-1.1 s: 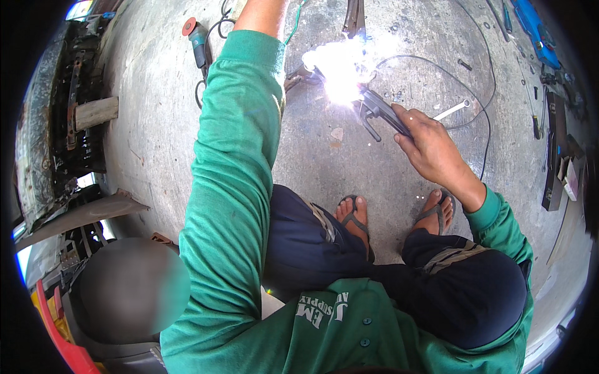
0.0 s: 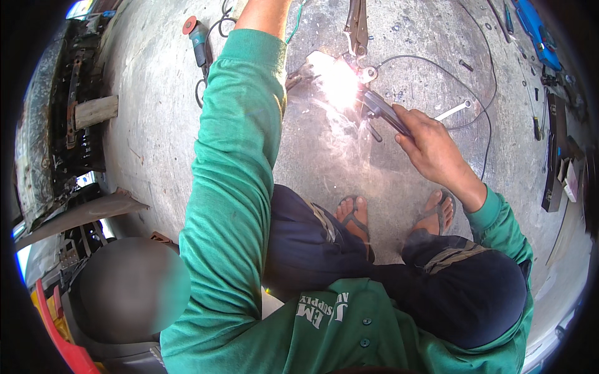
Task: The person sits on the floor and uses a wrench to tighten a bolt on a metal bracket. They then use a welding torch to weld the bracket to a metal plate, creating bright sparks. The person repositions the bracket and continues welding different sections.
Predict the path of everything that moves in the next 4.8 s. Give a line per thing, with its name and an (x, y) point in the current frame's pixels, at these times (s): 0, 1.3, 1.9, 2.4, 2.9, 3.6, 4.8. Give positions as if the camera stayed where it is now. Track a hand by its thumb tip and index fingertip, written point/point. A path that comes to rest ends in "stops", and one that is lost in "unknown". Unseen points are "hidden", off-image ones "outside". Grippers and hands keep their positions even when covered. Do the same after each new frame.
black welding electrode holder: (385, 112) (384, 113) (383, 113) (419, 92) hidden (530, 201) (527, 213)
locking pliers: (357, 23) (357, 23) (357, 23) (357, 23) (357, 23) (416, 57) (317, 146)
metal bracket with plate: (350, 75) (350, 75) (350, 75) (350, 75) (350, 75) (364, 88) (298, 85)
rusty welding ground clamp: (298, 77) (298, 77) (298, 77) (298, 77) (298, 77) (312, 41) (351, 47)
left hand: outside outside outside outside outside (451, 50)/(446, 45) (319, 199)/(331, 186)
right hand: (400, 137)/(396, 108) (400, 137)/(394, 108) (400, 136)/(394, 108) (440, 130)/(438, 96) unknown

